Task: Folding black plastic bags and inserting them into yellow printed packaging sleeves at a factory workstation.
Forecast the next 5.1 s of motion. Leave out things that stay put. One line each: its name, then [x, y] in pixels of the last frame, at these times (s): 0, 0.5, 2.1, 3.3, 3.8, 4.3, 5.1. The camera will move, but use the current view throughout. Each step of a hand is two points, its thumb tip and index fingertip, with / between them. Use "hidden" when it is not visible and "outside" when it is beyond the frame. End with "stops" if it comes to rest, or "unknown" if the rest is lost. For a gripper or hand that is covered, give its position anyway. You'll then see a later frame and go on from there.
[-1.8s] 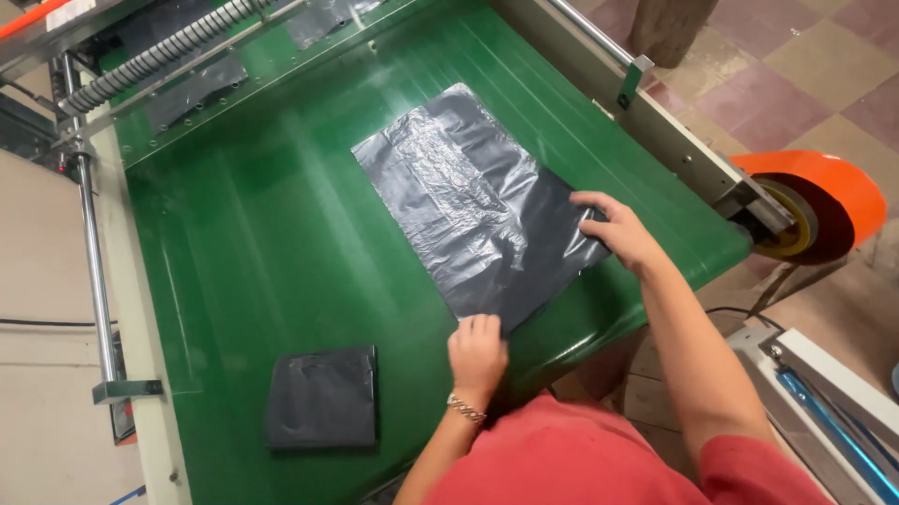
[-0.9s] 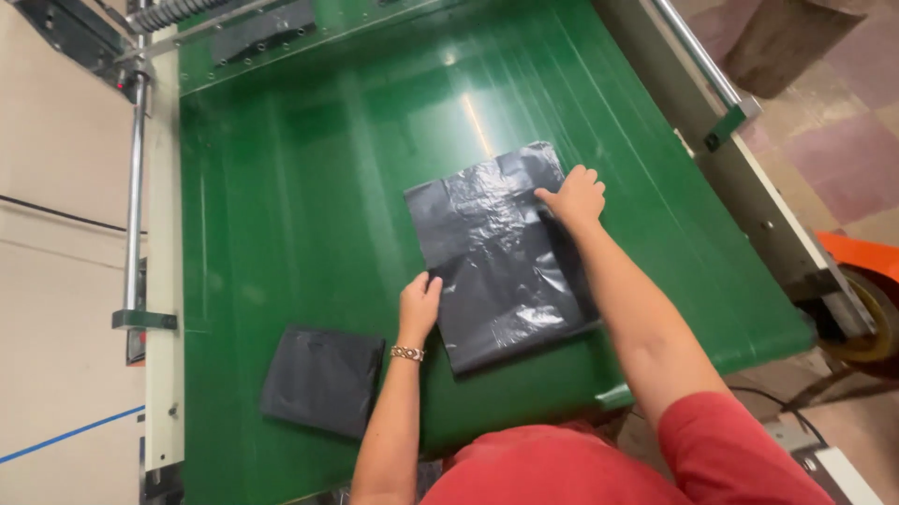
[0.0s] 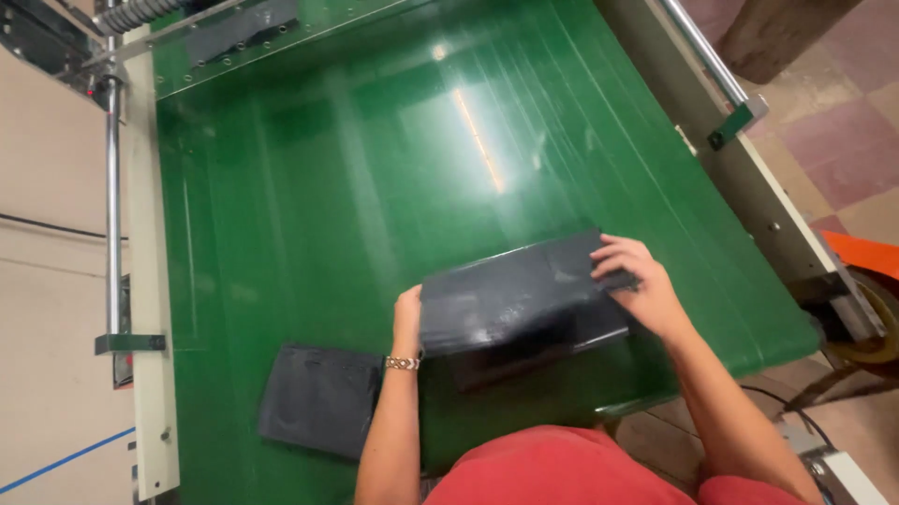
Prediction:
black plastic bag bundle: [523, 297] [532, 309] [586, 322] hidden [513, 337] [558, 389] [566, 417]
yellow printed packaging sleeve: hidden hidden hidden outside outside [391, 290] [466, 284]
left hand: [426, 290]/[431, 292] [472, 286]/[466, 274] [550, 289]/[532, 276] outside outside [437, 319]/[438, 327] [505, 330]/[495, 328]
right hand: [606, 292]/[594, 276] [584, 275]/[565, 264] [644, 346]/[665, 319] unknown

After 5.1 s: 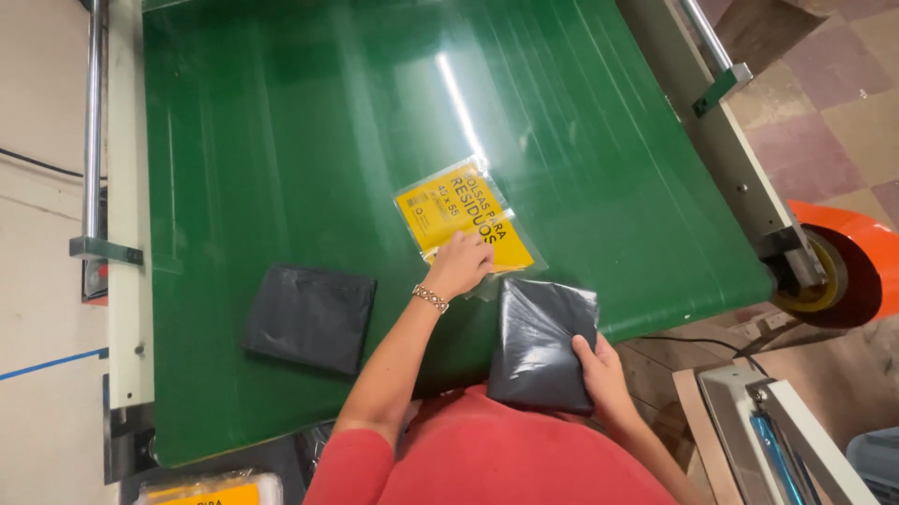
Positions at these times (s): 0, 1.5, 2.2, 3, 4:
black plastic bag bundle: [545, 346] [499, 364] hidden hidden hidden
black plastic bag bundle: [310, 318] [310, 318] [318, 317] [363, 333] [370, 328]
yellow printed packaging sleeve: [461, 219] [486, 299] [503, 278] [490, 277] [490, 277]
yellow printed packaging sleeve: [211, 495] [211, 495] [211, 495] [211, 495] outside
left hand: [493, 267]/[484, 265] [447, 372]/[446, 368] [293, 306]/[280, 294] [249, 468]/[249, 466] outside
right hand: [582, 333]/[577, 327] [555, 342]/[561, 348] [577, 253]/[580, 263] [346, 328]/[354, 311] [353, 327]/[358, 311]

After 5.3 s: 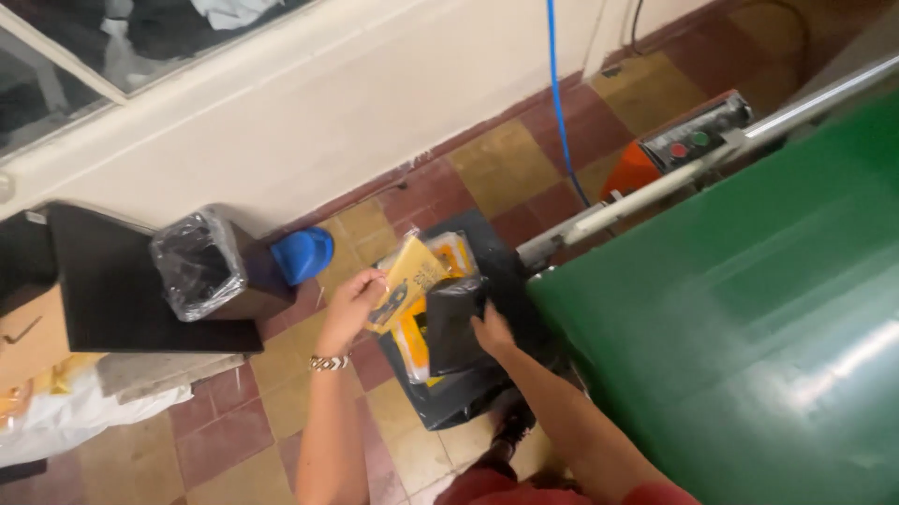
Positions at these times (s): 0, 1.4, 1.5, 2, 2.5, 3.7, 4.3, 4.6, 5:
black plastic bag bundle: [457, 325] outside outside [719, 494] [698, 466] [654, 497] hidden hidden hidden
yellow printed packaging sleeve: [405, 281] [779, 364] [782, 364] [809, 365] [799, 360] [710, 442] outside outside outside
left hand: [381, 282]/[385, 279] [766, 441]/[759, 430] [776, 437]/[765, 428] [794, 455]/[801, 442] [782, 447]/[793, 422] [612, 442]/[610, 436] outside outside outside
right hand: [473, 318]/[487, 304] outside outside outside/[777, 495] [746, 495]/[754, 475] outside outside outside outside

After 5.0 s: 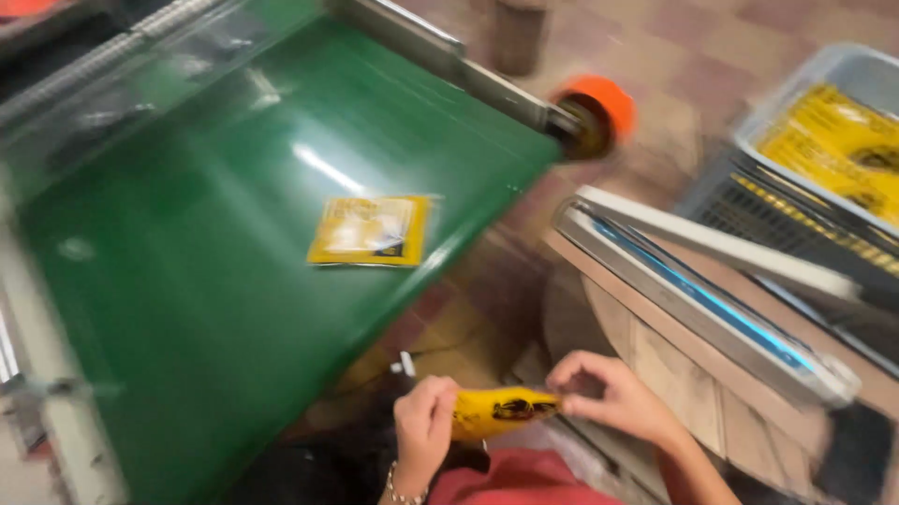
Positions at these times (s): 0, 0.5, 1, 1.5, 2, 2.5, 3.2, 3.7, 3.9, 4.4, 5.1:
yellow printed packaging sleeve: [499, 411] [623, 373] [644, 334] [640, 333] [634, 339] [640, 333] [650, 322] [646, 320] [640, 325] [637, 326] [658, 314]
white lever heat sealer: [709, 288] [709, 288] [709, 288] [697, 271] [688, 289] [697, 288] [688, 272] [682, 267] [702, 276] [700, 278] [745, 253]
left hand: [447, 388]/[456, 393] [604, 315]/[609, 323] [631, 267]/[636, 280] [633, 261]/[634, 271] [629, 266]/[632, 272] [661, 280]/[646, 278] [668, 283]/[650, 257] [662, 283]/[648, 260] [668, 290]/[653, 273] [667, 290]/[652, 272] [678, 291]/[664, 268]
right hand: [561, 404]/[557, 388] [721, 366]/[716, 364] [737, 309]/[756, 311] [734, 239]/[748, 264] [725, 260]/[726, 276] [721, 260]/[723, 279] [736, 255]/[742, 285] [731, 254]/[738, 283] [733, 262]/[737, 286] [728, 257]/[727, 279] [748, 234]/[749, 231]

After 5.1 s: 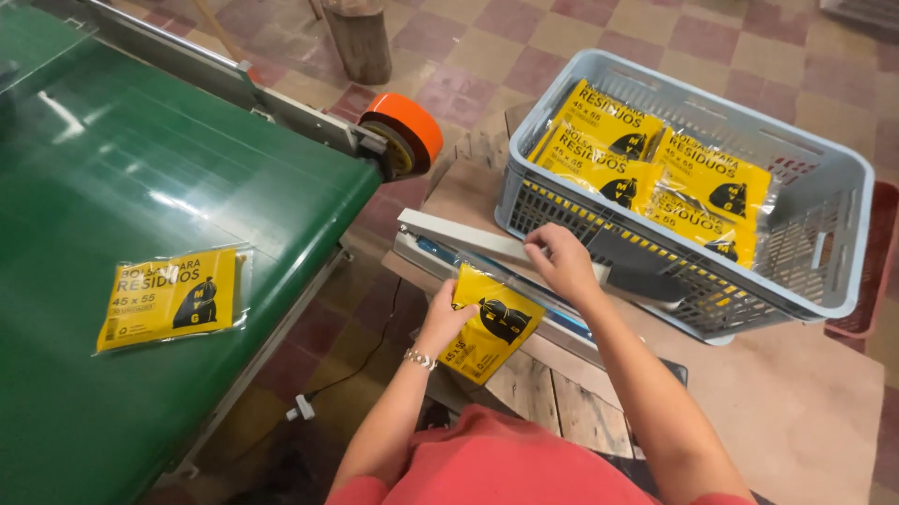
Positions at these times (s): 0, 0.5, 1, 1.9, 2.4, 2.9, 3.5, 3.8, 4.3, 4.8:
yellow printed packaging sleeve: [173, 299] [173, 299] [173, 299] [169, 299] [171, 300] [330, 313] [475, 347] [485, 349] [503, 340] [489, 334]
yellow printed packaging sleeve: [490, 324] [477, 347] [480, 343] [595, 274] [608, 125] stops
left hand: [480, 311]/[470, 288] [458, 338]/[446, 317] [441, 346]/[426, 325] [225, 330]/[209, 327] [225, 318]/[224, 325] [317, 286]/[322, 281] [447, 306]/[443, 290] [448, 303]/[456, 301] [473, 293]/[477, 296] [463, 281]/[468, 291]
right hand: [521, 249]/[524, 245] [477, 307]/[485, 313] [512, 327]/[512, 310] [620, 276]/[621, 263] [491, 248]/[486, 242] [342, 377]/[367, 296] [493, 337]/[494, 326] [523, 344]/[519, 338] [547, 323]/[545, 324] [541, 319]/[543, 314]

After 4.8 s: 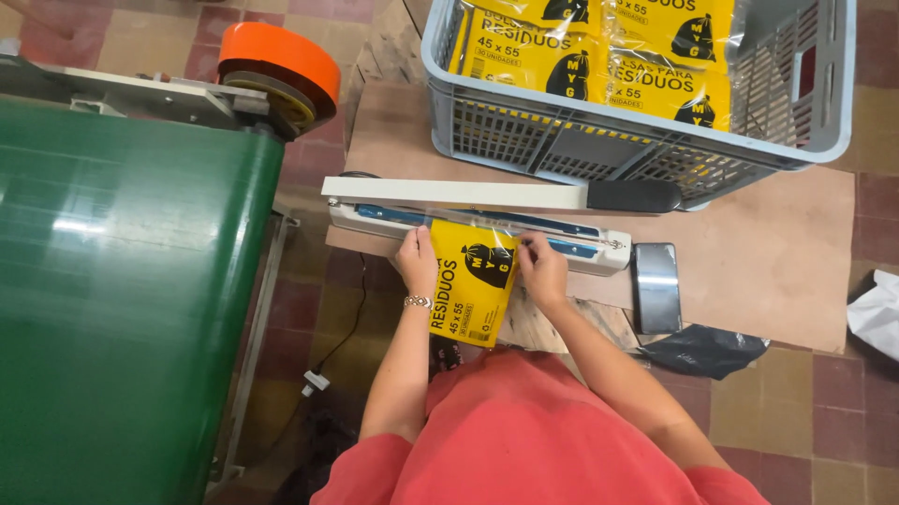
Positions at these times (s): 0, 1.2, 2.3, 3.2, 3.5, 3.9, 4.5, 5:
yellow printed packaging sleeve: [471, 281] [468, 273] [463, 265] [476, 294] [505, 302] [526, 340] [595, 376] outside
white lever heat sealer: [480, 215] [484, 212] [485, 220] [488, 212] [498, 210] [511, 223] stops
left hand: [424, 230]/[432, 237] [419, 225]/[428, 228] [452, 251]/[443, 235] [453, 247]/[441, 235] [461, 268]/[447, 248] [467, 296]/[454, 277] [514, 325]/[501, 306] [478, 357]/[449, 337]
right hand: [520, 246]/[520, 241] [493, 190]/[509, 200] [499, 190]/[514, 202] [501, 167]/[506, 182] [491, 197]/[485, 183] [493, 263]/[494, 262] [552, 349]/[525, 310] [844, 70]/[876, 30]

